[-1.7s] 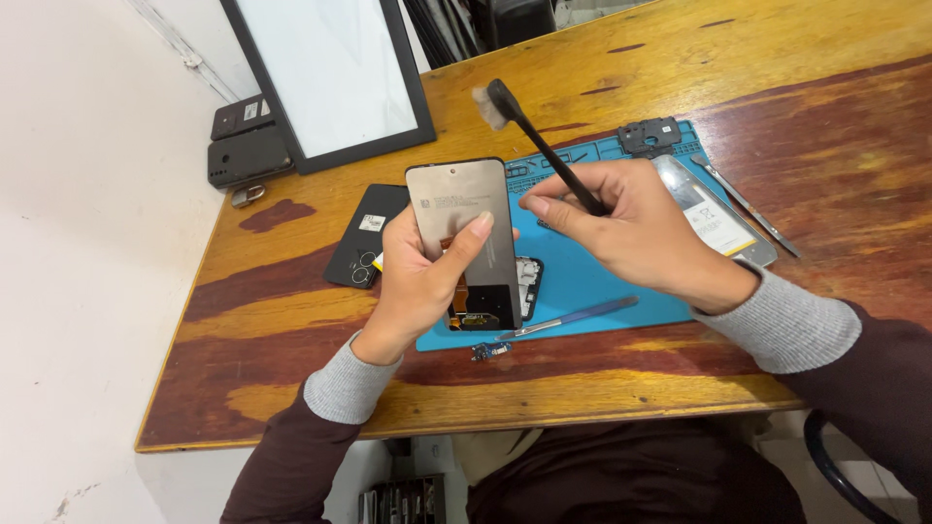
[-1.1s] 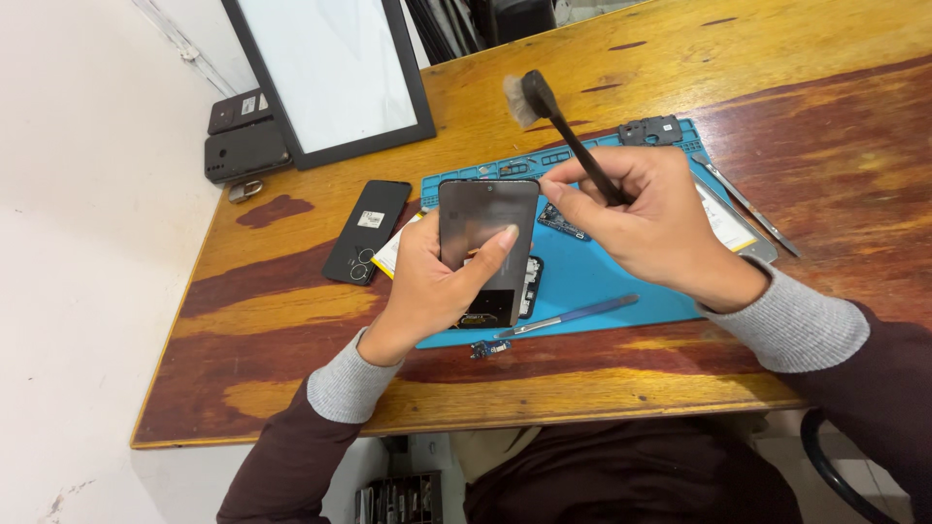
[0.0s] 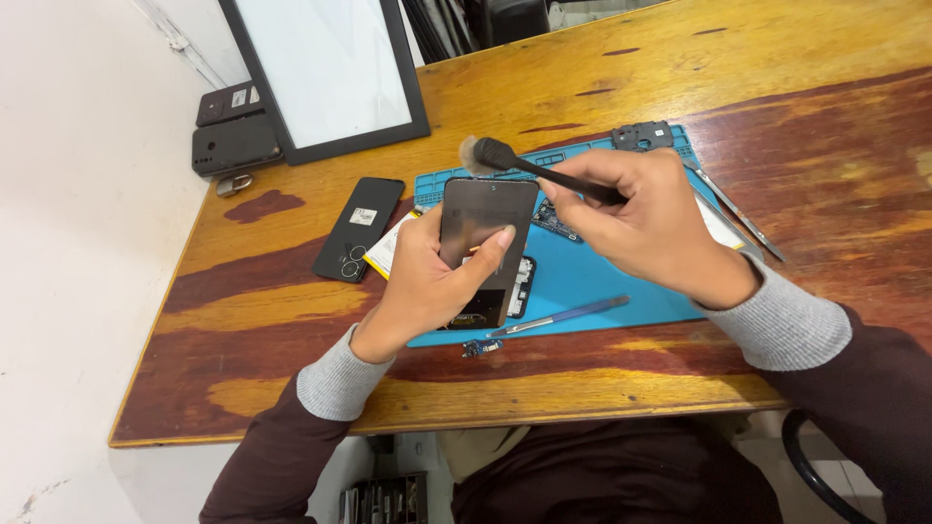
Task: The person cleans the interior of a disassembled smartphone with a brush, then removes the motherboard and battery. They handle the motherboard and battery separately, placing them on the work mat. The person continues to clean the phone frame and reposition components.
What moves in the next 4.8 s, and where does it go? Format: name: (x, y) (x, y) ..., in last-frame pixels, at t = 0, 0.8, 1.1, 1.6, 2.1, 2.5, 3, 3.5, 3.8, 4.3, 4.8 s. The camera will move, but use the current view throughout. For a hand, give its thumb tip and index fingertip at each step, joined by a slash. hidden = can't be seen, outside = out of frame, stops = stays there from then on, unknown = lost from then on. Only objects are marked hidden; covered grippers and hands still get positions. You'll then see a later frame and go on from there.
black cleaning brush: (550, 175) (519, 216) (524, 204) (539, 187) (510, 212) (515, 203) (538, 166) (576, 101) (601, 81) (588, 94) (595, 149)
right hand: (551, 196)/(545, 186) (556, 221)/(553, 194) (559, 211)/(556, 186) (561, 206)/(548, 185) (551, 218)/(553, 195) (552, 216)/(554, 191) (577, 176)/(575, 160) (567, 176)/(554, 186) (578, 168)/(563, 188) (558, 207)/(569, 210) (562, 214)/(552, 204)

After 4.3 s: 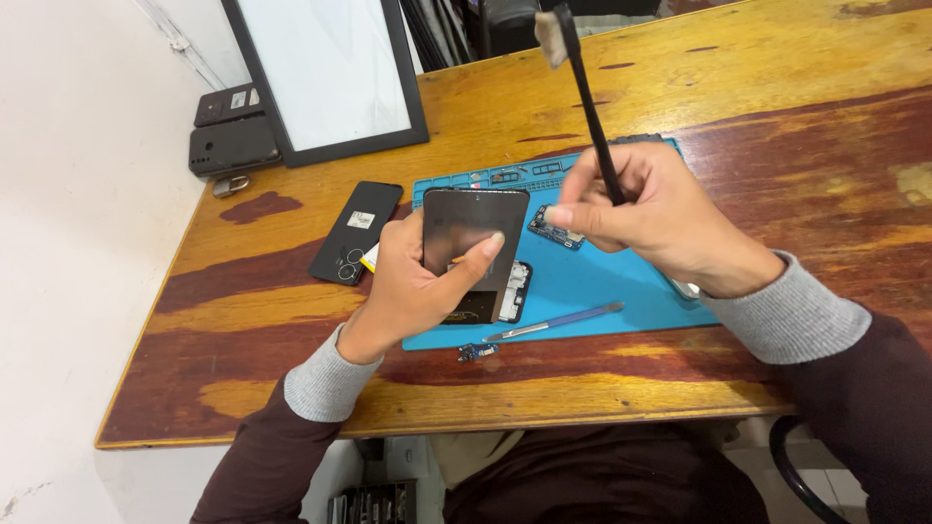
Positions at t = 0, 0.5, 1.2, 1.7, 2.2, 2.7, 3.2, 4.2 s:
black cleaning brush: (588, 108) (594, 161) (574, 186) (572, 180) (515, 233) (520, 225) (533, 199) (560, 149)
left hand: (493, 246)/(495, 227) (501, 262)/(502, 231) (502, 264)/(505, 228) (502, 259)/(502, 223) (504, 253)/(504, 223) (504, 254)/(505, 223) (502, 253)/(503, 218) (492, 248)/(496, 212)
right hand: (556, 217)/(567, 219) (560, 223)/(551, 213) (561, 223)/(554, 214) (561, 217)/(551, 208) (548, 226)/(558, 210) (560, 224)/(556, 205) (563, 218)/(556, 200) (562, 197)/(556, 201)

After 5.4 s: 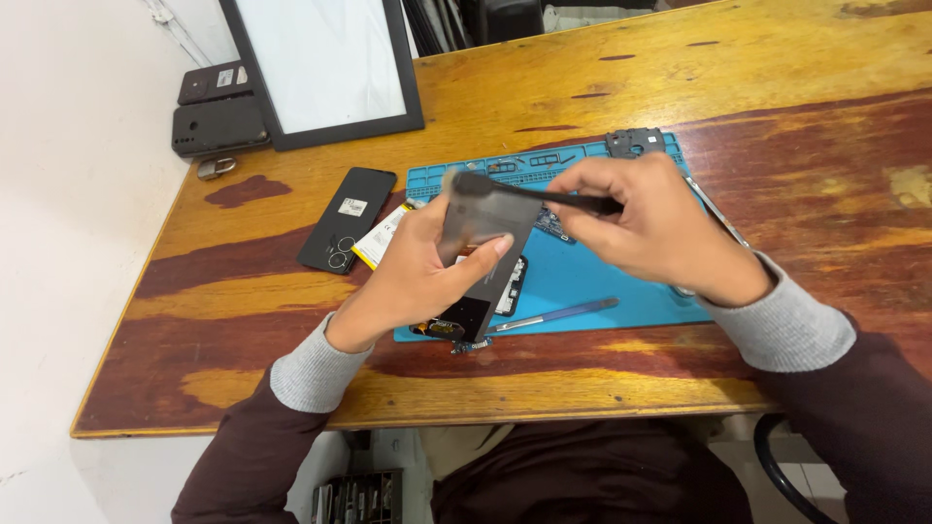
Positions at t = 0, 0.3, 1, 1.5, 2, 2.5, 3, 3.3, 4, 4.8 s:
phone display panel with orange flex cable: (478, 256) (481, 262) (427, 218) (402, 209) (388, 204) (371, 198) (386, 218) (400, 236) (436, 263) (416, 246)
black cleaning brush: (539, 195) (527, 198) (504, 231) (498, 240) (496, 272) (553, 172) (487, 297) (475, 313) (496, 251) (483, 298)
left hand: (504, 246)/(510, 209) (506, 252)/(515, 211) (419, 168)/(452, 172) (385, 153)/(420, 161) (368, 144)/(392, 162) (352, 132)/(381, 149) (287, 151)/(382, 158) (317, 157)/(406, 192) (402, 175)/(455, 224) (373, 156)/(424, 200)
right hand: (557, 215)/(550, 201) (563, 215)/(559, 193) (519, 252)/(526, 248) (528, 252)/(499, 202) (514, 279)/(547, 260) (566, 181)/(601, 175) (508, 300)/(547, 289) (498, 315)/(538, 294) (521, 260)/(560, 240) (497, 316)/(552, 296)

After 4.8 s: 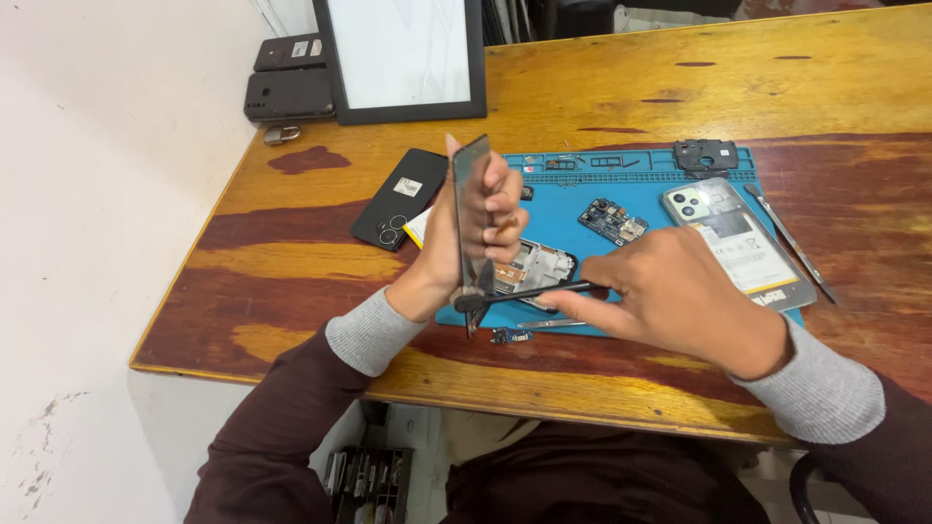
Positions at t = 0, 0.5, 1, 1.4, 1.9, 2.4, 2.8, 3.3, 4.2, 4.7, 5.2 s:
phone display panel with orange flex cable: (473, 233) (457, 219) (480, 238) (490, 248) (483, 253) (486, 240) (477, 226) (480, 226) (499, 221) (479, 229) (422, 170)
black cleaning brush: (533, 293) (527, 309) (540, 268) (551, 236) (590, 179) (554, 236) (551, 244) (539, 264) (611, 150) (567, 203) (550, 247)
left hand: (444, 140)/(487, 189) (431, 135)/(474, 174) (461, 146)/(493, 193) (488, 161)/(509, 212) (454, 220)/(506, 233) (492, 267)/(511, 217) (484, 277)/(501, 211) (501, 270)/(502, 209) (475, 132)/(511, 144) (465, 135)/(499, 153) (376, 88)/(407, 109)
right hand: (547, 312)/(604, 299) (549, 324)/(589, 303) (558, 285)/(606, 278) (572, 258)/(612, 242) (617, 197)/(641, 236) (570, 246)/(613, 275) (569, 256)/(606, 288) (558, 280)/(605, 303) (633, 169)/(656, 225) (583, 221)/(617, 267) (566, 258)/(616, 293)

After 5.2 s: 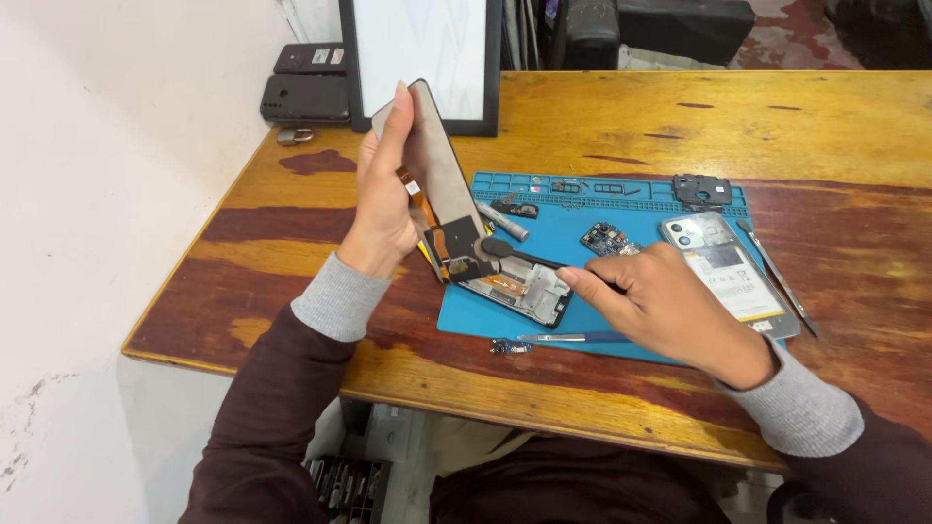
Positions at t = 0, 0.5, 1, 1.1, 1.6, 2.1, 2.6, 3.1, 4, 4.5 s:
phone display panel with orange flex cable: (437, 182) (479, 232) (505, 259) (491, 239) (427, 173) (432, 170) (454, 199) (482, 218) (468, 195) (543, 241)
black cleaning brush: (553, 265) (565, 239) (582, 212) (571, 229) (558, 251) (589, 262) (579, 278) (551, 306) (608, 241) (607, 243)
left hand: (402, 102)/(429, 124) (464, 142)/(489, 156) (500, 170)/(526, 183) (478, 155)/(502, 172) (380, 92)/(408, 103) (376, 82)/(438, 102) (424, 107)/(470, 124) (454, 125)/(493, 140) (411, 111)/(475, 126) (483, 163)/(543, 154)
right hand: (568, 276)/(613, 313) (574, 255)/(605, 288) (590, 233)/(614, 273) (580, 249)/(604, 277) (569, 266)/(618, 305) (594, 272)/(629, 257) (592, 289)/(638, 269) (563, 322)/(621, 299) (616, 253)/(642, 238) (575, 248)/(561, 251)

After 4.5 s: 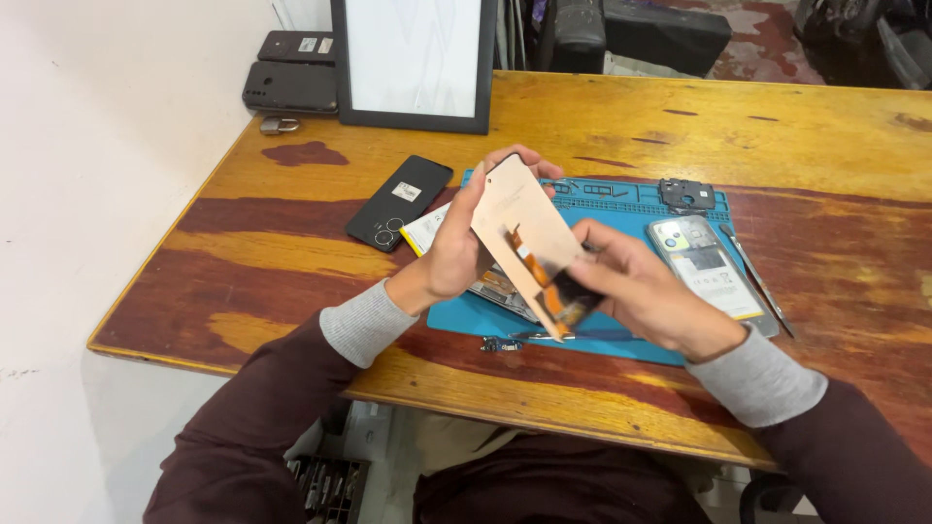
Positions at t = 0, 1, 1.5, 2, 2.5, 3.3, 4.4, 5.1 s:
phone display panel with orange flex cable: (533, 245) (695, 130) (614, 207) (581, 222) (580, 263) (572, 261) stops
black cleaning brush: (595, 248) (599, 253) (599, 253) (599, 253) (599, 253) (599, 253) (587, 203) (589, 211)
phone mid-frame chassis: (499, 291) (495, 272) (468, 181) (497, 201) (464, 163) (479, 215) (477, 251) (470, 245)
left hand: (476, 164)/(535, 158) (500, 306)/(506, 252) (419, 150)/(505, 135) (460, 192)/(522, 151) (416, 122)/(504, 124) (417, 122)/(497, 108) (478, 145)/(531, 189) (473, 147)/(527, 182)
right hand: (565, 252)/(550, 255) (723, 166)/(660, 132) (596, 263)/(602, 190) (580, 282)/(576, 211) (599, 242)/(580, 251) (569, 340)/(574, 331) (601, 214)/(614, 208) (597, 224)/(598, 217)

